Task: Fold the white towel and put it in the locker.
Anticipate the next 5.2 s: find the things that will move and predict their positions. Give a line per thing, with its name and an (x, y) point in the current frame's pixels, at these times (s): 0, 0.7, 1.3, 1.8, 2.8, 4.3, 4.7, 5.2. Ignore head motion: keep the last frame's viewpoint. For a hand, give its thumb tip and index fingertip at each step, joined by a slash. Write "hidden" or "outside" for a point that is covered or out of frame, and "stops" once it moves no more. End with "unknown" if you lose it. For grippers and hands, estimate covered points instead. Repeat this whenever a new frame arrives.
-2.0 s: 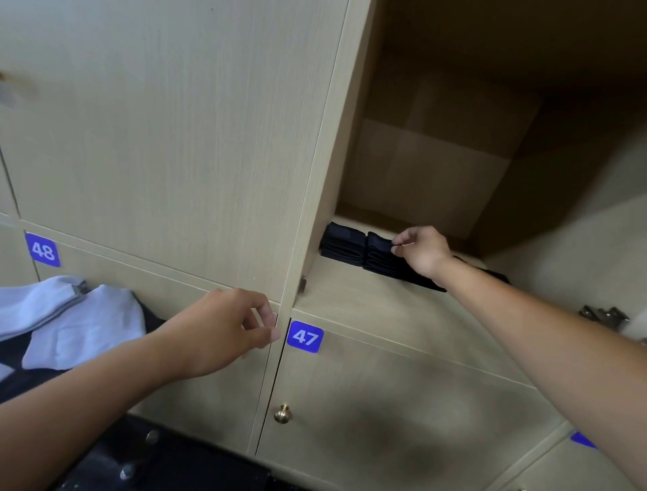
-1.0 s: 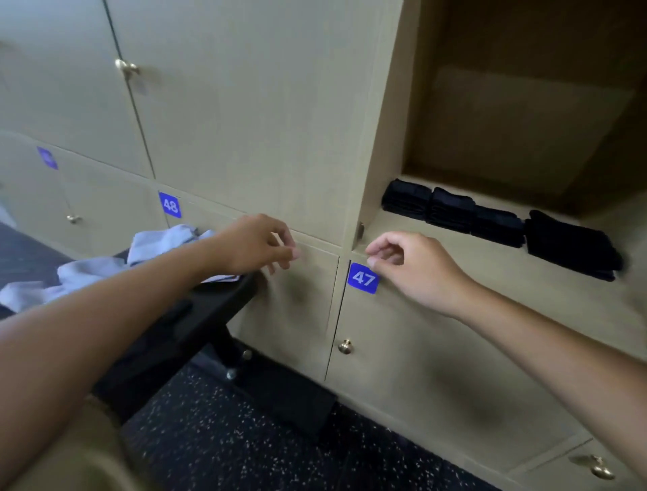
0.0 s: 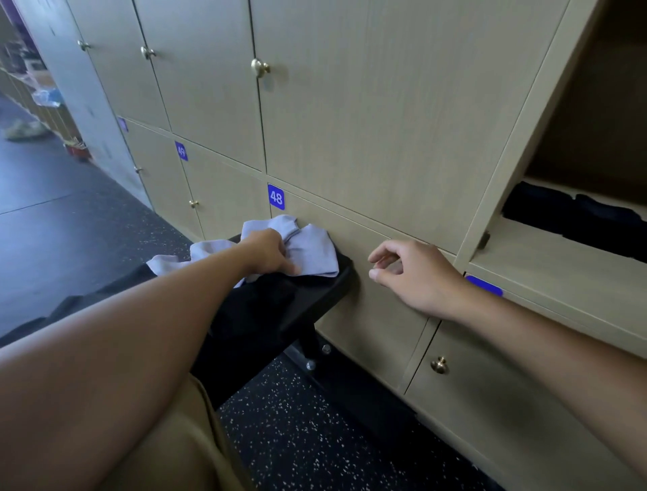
white folded cloth: (308, 251) (337, 246) (410, 273) (424, 270) (427, 268) (518, 250) (567, 248) (606, 273)
left hand: (298, 268)/(282, 263) (352, 223)/(326, 233) (385, 184)/(379, 216) (409, 226)/(379, 246) (357, 222)/(338, 230) (478, 222)/(469, 222) (510, 222)/(499, 219) (556, 275)/(569, 235)
right hand: (371, 269)/(370, 264) (377, 255)/(384, 227) (402, 222)/(420, 250) (439, 230)/(421, 255) (510, 273)/(516, 268) (551, 246)/(559, 217) (606, 265)/(623, 237) (609, 273)/(612, 249)

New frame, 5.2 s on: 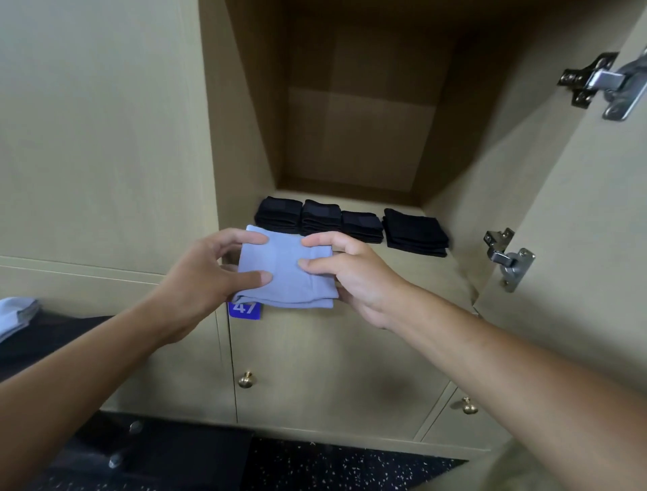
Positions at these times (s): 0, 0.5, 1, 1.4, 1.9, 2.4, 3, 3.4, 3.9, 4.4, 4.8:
white folded cloth: (286, 268) (294, 298) (310, 289) (383, 271) (373, 273) (413, 273) (419, 277) (307, 290) stops
white folded cloth: (15, 315) (15, 315) (15, 315) (15, 315) (15, 315) (15, 315) (15, 315) (15, 315) (15, 315) (15, 315) outside
left hand: (270, 277)/(269, 244) (292, 279)/(287, 233) (293, 263)/(288, 238) (290, 269)/(290, 257) (298, 285)/(301, 286) (289, 291)/(291, 293) (283, 298)/(283, 299) (253, 307)/(249, 306) (134, 297)/(124, 297) (45, 346)/(42, 329) (48, 345)/(29, 332)
right hand: (294, 266)/(297, 246) (307, 260)/(323, 237) (332, 264)/(338, 259) (421, 259)/(402, 255) (367, 279)/(364, 262) (375, 273)/(387, 252) (376, 254)/(383, 257) (318, 269)/(318, 278) (214, 306)/(218, 310) (151, 325)/(159, 326) (166, 327)/(172, 328)

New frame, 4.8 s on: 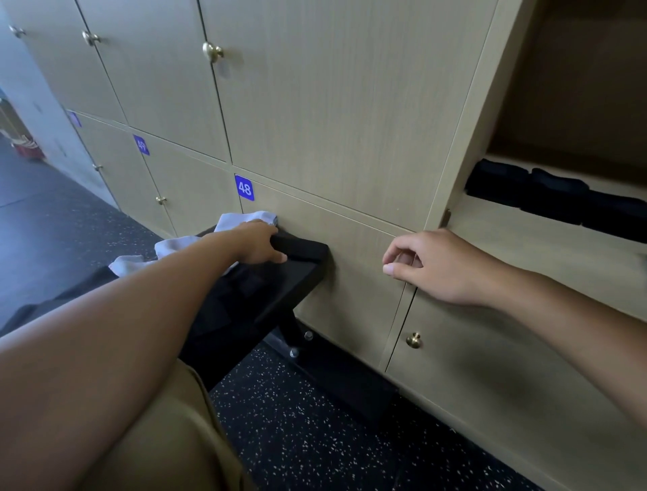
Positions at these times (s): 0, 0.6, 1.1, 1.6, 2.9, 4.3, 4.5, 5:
white folded cloth: (246, 223) (266, 213) (322, 201) (413, 241) outside outside outside outside
left hand: (285, 252)/(274, 239) (243, 203)/(259, 202) (295, 175)/(305, 162) (377, 206)/(391, 193) (588, 215)/(601, 209) outside outside (623, 258)/(618, 243)
right hand: (383, 266)/(386, 269) (388, 263)/(391, 266) (396, 233)/(397, 204) (417, 240)/(411, 223) outside outside outside outside

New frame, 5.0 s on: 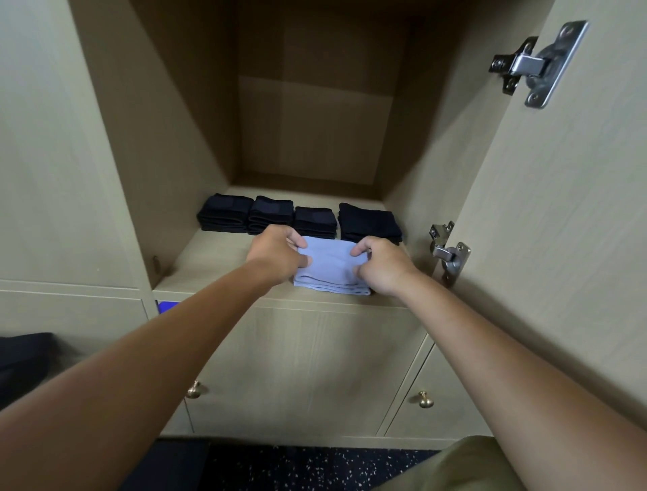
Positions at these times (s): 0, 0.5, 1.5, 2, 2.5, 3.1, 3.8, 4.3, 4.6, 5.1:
white folded cloth: (332, 262) (315, 262) (310, 264) stops
black elastic strap: outside outside outside outside outside (61, 307) (213, 238) (200, 235) (211, 268) (216, 267)
left hand: (306, 258)/(302, 247) (242, 246)/(245, 251) outside outside outside (48, 307)/(31, 309) (167, 279)/(167, 287) (135, 320)/(134, 310) stops
right hand: (362, 266)/(351, 253) (309, 249)/(305, 245) (28, 369)/(27, 341) (56, 366)/(59, 346) (59, 365)/(61, 345) (108, 290)/(126, 308) (219, 222)/(216, 226) (236, 244)/(226, 244) (187, 282)/(209, 278) (168, 315)/(191, 265)

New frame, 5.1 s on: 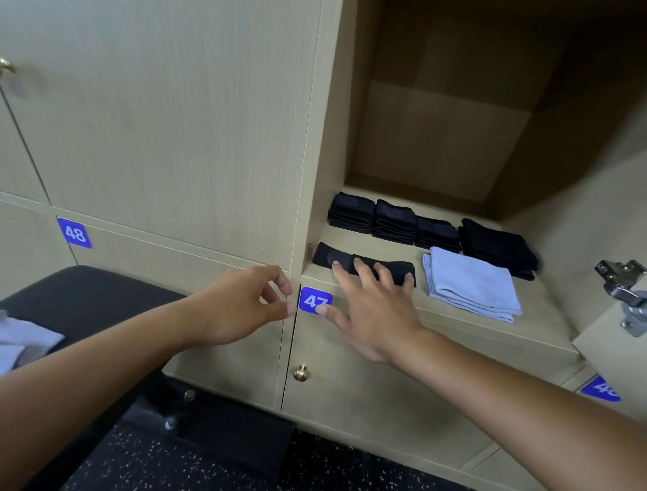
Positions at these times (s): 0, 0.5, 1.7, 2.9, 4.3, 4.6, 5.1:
white folded cloth: (25, 340) (25, 340) (25, 340) outside (250, 289) (285, 257) (304, 246)
left hand: (298, 304)/(292, 294) (274, 294)/(266, 287) (132, 301)/(121, 289) outside (208, 229)/(209, 222) (300, 297)/(290, 257) (287, 265)/(287, 281)
right hand: (319, 302)/(336, 258) (311, 292)/(332, 254) (252, 317)/(247, 287) (191, 343)/(193, 313) (267, 257)/(260, 264) (310, 240)/(297, 239) (335, 237)/(321, 242)

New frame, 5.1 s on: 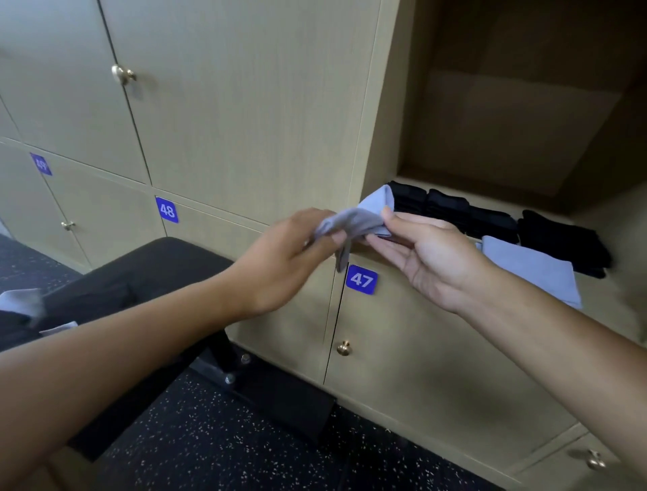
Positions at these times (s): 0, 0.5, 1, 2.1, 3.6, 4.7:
white folded cloth: (354, 223) (330, 220) (344, 200) (379, 280) (495, 214) (528, 265)
left hand: (338, 234)/(337, 249) (263, 174)/(274, 203) (272, 167)/(305, 179) (369, 232)/(360, 236) (458, 220)/(462, 207) (505, 251)/(494, 241)
right hand: (382, 213)/(369, 217) (412, 220)/(404, 223) (456, 188)/(439, 192) (378, 216)/(359, 217) (515, 227)/(509, 196) (548, 275)/(550, 256)

